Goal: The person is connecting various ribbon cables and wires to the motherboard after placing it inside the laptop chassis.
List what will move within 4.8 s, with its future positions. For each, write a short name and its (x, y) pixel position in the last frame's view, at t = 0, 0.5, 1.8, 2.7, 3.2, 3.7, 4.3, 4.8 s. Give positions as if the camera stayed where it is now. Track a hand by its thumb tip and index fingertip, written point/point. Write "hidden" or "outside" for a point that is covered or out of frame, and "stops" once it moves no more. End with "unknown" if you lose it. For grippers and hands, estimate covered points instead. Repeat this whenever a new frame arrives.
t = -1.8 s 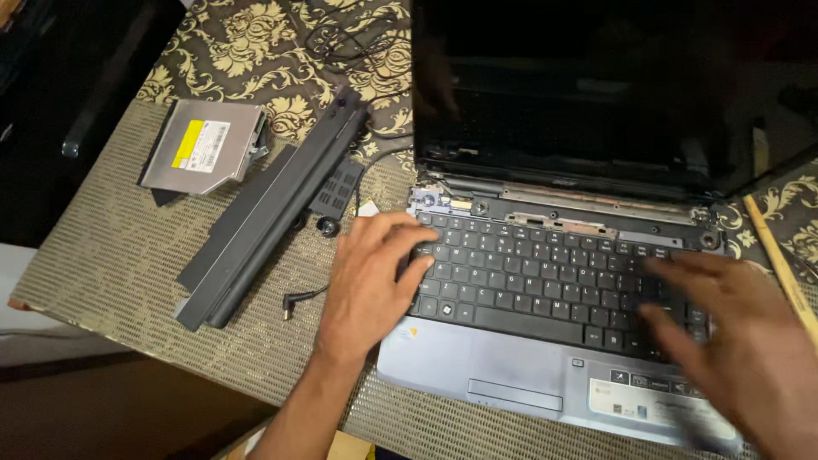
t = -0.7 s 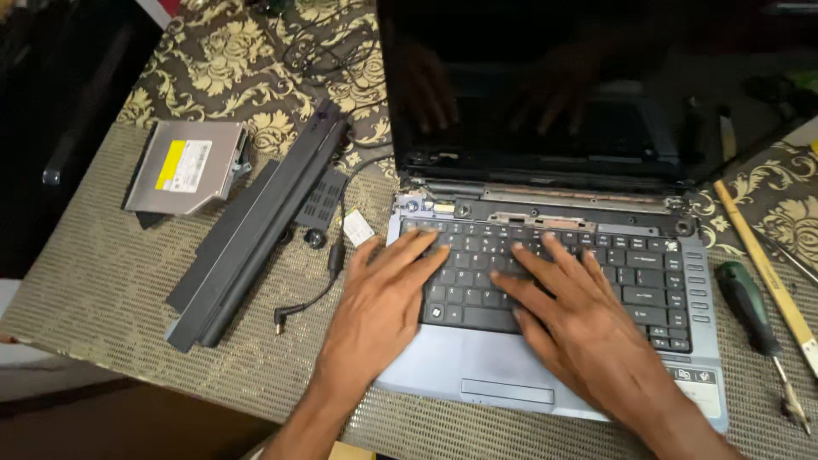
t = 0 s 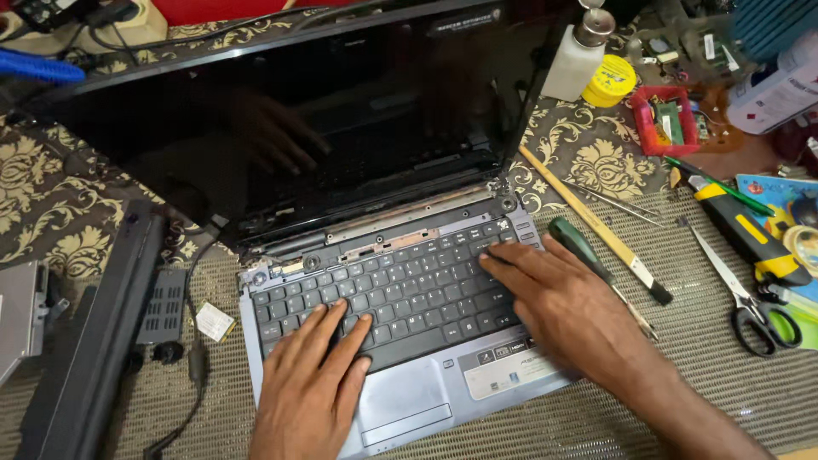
long dark grey hinge cover strip: (102, 339) (102, 339) (102, 339) (109, 337) (114, 330) outside (376, 326) (422, 246)
left hand: (365, 365)/(366, 318) (365, 366)/(365, 320) (264, 332)/(233, 295) (94, 426)/(26, 406) (112, 405)/(57, 384) outside (276, 436)/(251, 374) (98, 341)/(91, 296)
right hand: (519, 301)/(482, 260) (508, 310)/(482, 255) (315, 345)/(262, 317) (448, 344)/(404, 298) (434, 342)/(391, 324) (431, 338)/(397, 308) (506, 268)/(491, 191) (556, 219)/(540, 190)

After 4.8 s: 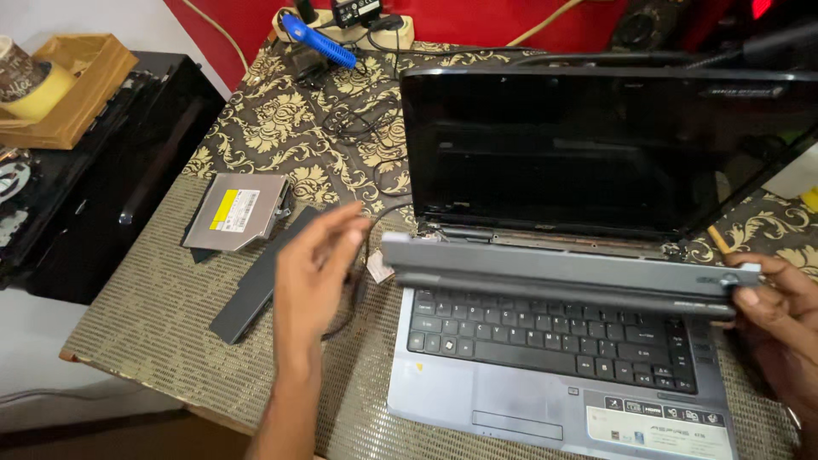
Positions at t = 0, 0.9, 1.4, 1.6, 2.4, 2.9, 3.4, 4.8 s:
long dark grey hinge cover strip: (565, 276) (551, 306) (738, 348) (689, 326) (587, 267) (572, 247) (564, 250) (532, 258)
left hand: (358, 233)/(357, 203) (389, 247)/(383, 208) (450, 286)/(462, 259) (517, 379)/(537, 315) (419, 254)/(429, 245) (415, 235)/(421, 220) (413, 236)/(422, 226) (405, 254)/(403, 240)
right hand: (744, 296)/(730, 263) (715, 381)/(682, 314) (704, 359)/(715, 338) (598, 356)/(599, 345) (781, 264)/(748, 238) (701, 269)/(722, 228) (683, 266)/(704, 231) (680, 283)/(676, 258)

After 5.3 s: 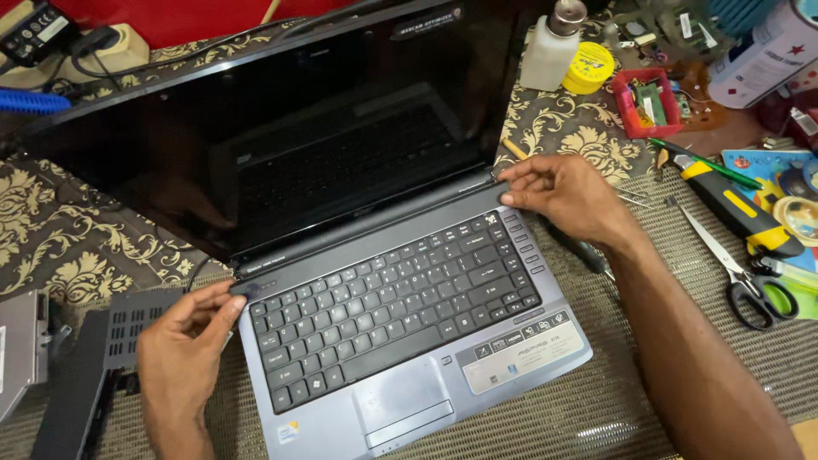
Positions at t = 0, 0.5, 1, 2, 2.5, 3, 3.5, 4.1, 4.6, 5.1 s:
long dark grey hinge cover strip: (373, 239) (373, 240) (364, 238) (398, 225) (370, 238) (366, 243) (364, 244) (376, 233) (373, 247) (382, 243)
left hand: (240, 306)/(228, 281) (241, 307)/(229, 281) (268, 309)/(289, 273) (393, 266)/(406, 239) (400, 264)/(410, 236) (462, 240)/(470, 214) (459, 241)/(468, 214) (274, 289)/(296, 277) (228, 287)/(240, 282) (235, 292)/(226, 278)
right hand: (503, 203)/(499, 184) (502, 204)/(505, 176) (475, 200)/(462, 181) (476, 235)/(447, 209) (530, 165)/(512, 146) (463, 183)/(477, 181) (502, 202)/(492, 182) (547, 170)/(552, 172) (317, 289)/(287, 287) (289, 283)/(273, 272)

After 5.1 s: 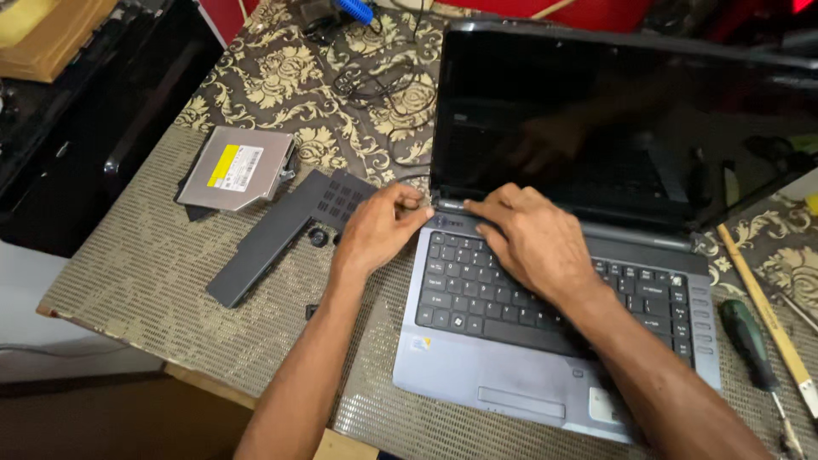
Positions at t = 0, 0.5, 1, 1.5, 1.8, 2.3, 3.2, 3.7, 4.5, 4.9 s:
long dark grey hinge cover strip: (588, 241) (584, 238) (529, 229) (562, 232) (572, 231) (557, 228) (565, 232) stops
left hand: (431, 215)/(422, 201) (446, 202)/(438, 205) (418, 205)/(416, 191) (471, 255)/(507, 236) (479, 263)/(509, 236) (513, 264)/(547, 237) (429, 206)/(432, 194) (431, 210)/(420, 160) (433, 208)/(423, 162) (433, 217)/(425, 204)
right hand: (482, 231)/(471, 215) (476, 234)/(469, 215) (542, 249)/(520, 234) (599, 276)/(560, 249) (639, 283)/(582, 246) (708, 272)/(679, 260) (697, 260)/(694, 247) (699, 259)/(718, 245) (705, 257)/(710, 221) (708, 258)/(689, 246)

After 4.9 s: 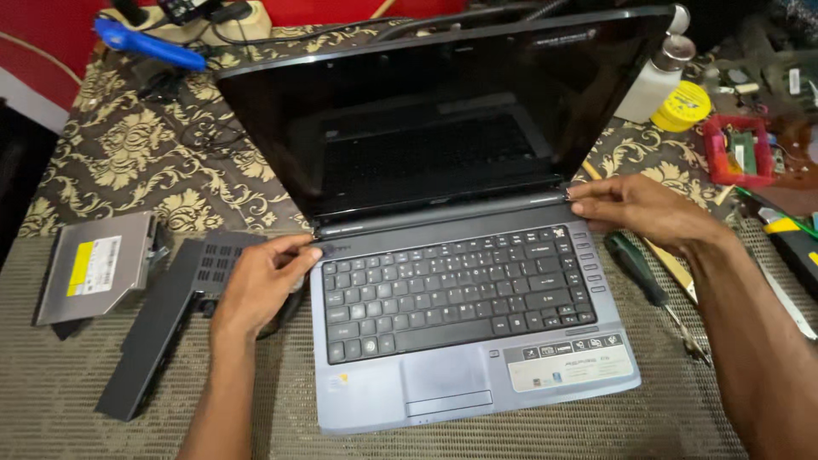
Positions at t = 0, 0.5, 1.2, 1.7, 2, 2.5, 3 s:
laptop with glossy black screen lid: (437, 125) (445, 124) (446, 138) (444, 144) (449, 152) (453, 179) (463, 246)
left hand: (318, 253)/(313, 238) (319, 249)/(287, 192) (314, 250)/(291, 204) (317, 247)/(298, 210) (318, 246)/(298, 202) (317, 245)/(300, 215) (294, 298)/(297, 234)
right hand: (577, 210)/(564, 202) (580, 204)/(587, 148) (576, 205)/(586, 167) (576, 209)/(586, 180) (576, 209)/(572, 167) (574, 209)/(569, 172) (603, 195)/(584, 183)

